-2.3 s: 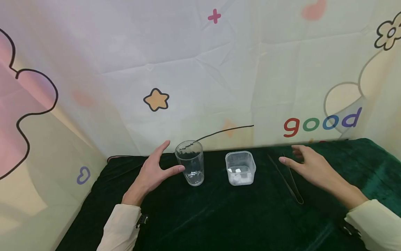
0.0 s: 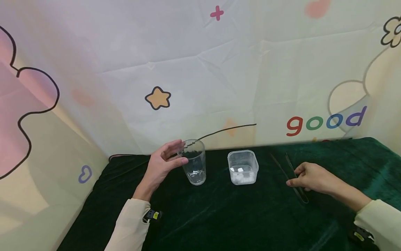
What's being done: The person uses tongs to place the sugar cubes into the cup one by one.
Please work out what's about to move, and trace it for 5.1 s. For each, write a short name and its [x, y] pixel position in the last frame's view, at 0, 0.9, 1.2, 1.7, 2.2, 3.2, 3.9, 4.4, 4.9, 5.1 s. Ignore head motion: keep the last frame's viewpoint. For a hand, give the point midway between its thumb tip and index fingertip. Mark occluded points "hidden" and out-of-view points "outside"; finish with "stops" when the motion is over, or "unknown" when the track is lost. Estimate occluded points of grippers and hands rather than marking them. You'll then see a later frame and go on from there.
metal tongs: [292, 178] [295, 174] [296, 166] [289, 147] [282, 142] [271, 143] [262, 148] [259, 151] [256, 152] [256, 153]
right hand: [288, 174] [291, 171] [293, 165] [291, 152] [286, 145] [276, 143] [269, 145] [264, 147] [262, 148] [262, 149]

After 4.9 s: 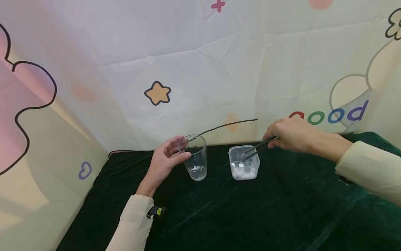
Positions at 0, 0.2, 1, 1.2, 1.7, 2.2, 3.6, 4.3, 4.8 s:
metal tongs: [258, 148] [257, 149] [255, 152] [254, 153] [253, 154] [253, 155] [256, 146] [257, 138] [250, 134]
white sugar cube: [241, 165] [241, 165] hidden hidden hidden [241, 165] [238, 155] [231, 143] [221, 135]
right hand: [263, 144] [263, 145] [261, 147] [260, 147] [260, 148] [258, 149] [261, 143] [263, 136] [259, 132]

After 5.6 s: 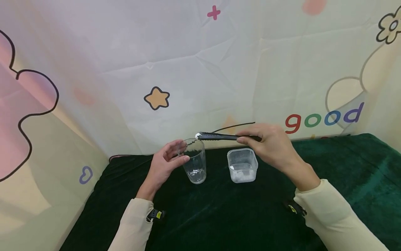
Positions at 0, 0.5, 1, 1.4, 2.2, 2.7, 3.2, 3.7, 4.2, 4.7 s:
metal tongs: [228, 137] [221, 141] [218, 146] [217, 148] [218, 147] [220, 145] [225, 141] [232, 137] [239, 132] [249, 134]
white sugar cube: [197, 135] [192, 138] [190, 145] [190, 146] [195, 174] stops
right hand: [238, 138] [231, 142] [227, 146] [227, 147] [227, 147] [229, 145] [235, 142] [240, 138] [248, 135] [256, 134]

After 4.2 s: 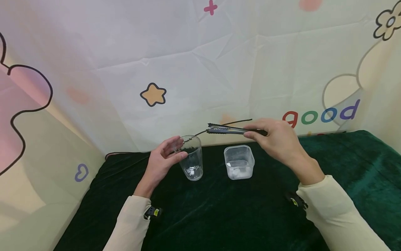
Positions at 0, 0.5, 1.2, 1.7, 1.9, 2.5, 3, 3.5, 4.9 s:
metal tongs: [236, 130] [246, 131] [254, 137] [255, 143] [255, 147] [252, 151] [250, 155] stops
right hand: [245, 132] [253, 131] [259, 135] [261, 140] [260, 142] [258, 146] [255, 148] stops

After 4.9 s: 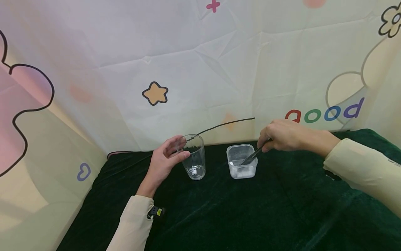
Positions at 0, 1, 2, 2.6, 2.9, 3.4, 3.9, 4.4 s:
metal tongs: [254, 154] [252, 154] [257, 143] [250, 138] [245, 137] [228, 138] [220, 143] [217, 146]
white sugar cube: hidden [237, 165] [234, 150] [222, 141] [216, 137] [198, 136] [192, 140] [191, 144]
right hand: [258, 148] [256, 148] [263, 140] [257, 136] [254, 135] [237, 138] [229, 142] [226, 145]

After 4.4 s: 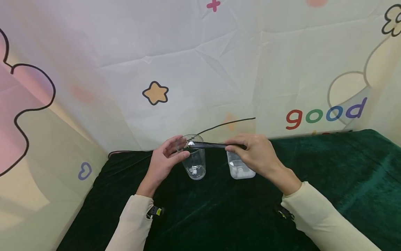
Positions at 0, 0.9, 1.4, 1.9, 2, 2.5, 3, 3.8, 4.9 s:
metal tongs: [217, 146] [219, 143] [227, 138] [238, 132] [241, 131] [249, 132] [256, 136] [261, 142] [255, 151]
white sugar cube: [191, 144] [196, 167] stops
right hand: [227, 145] [228, 143] [237, 138] [247, 133] [249, 133] [256, 132] [263, 135] [266, 141] [261, 146]

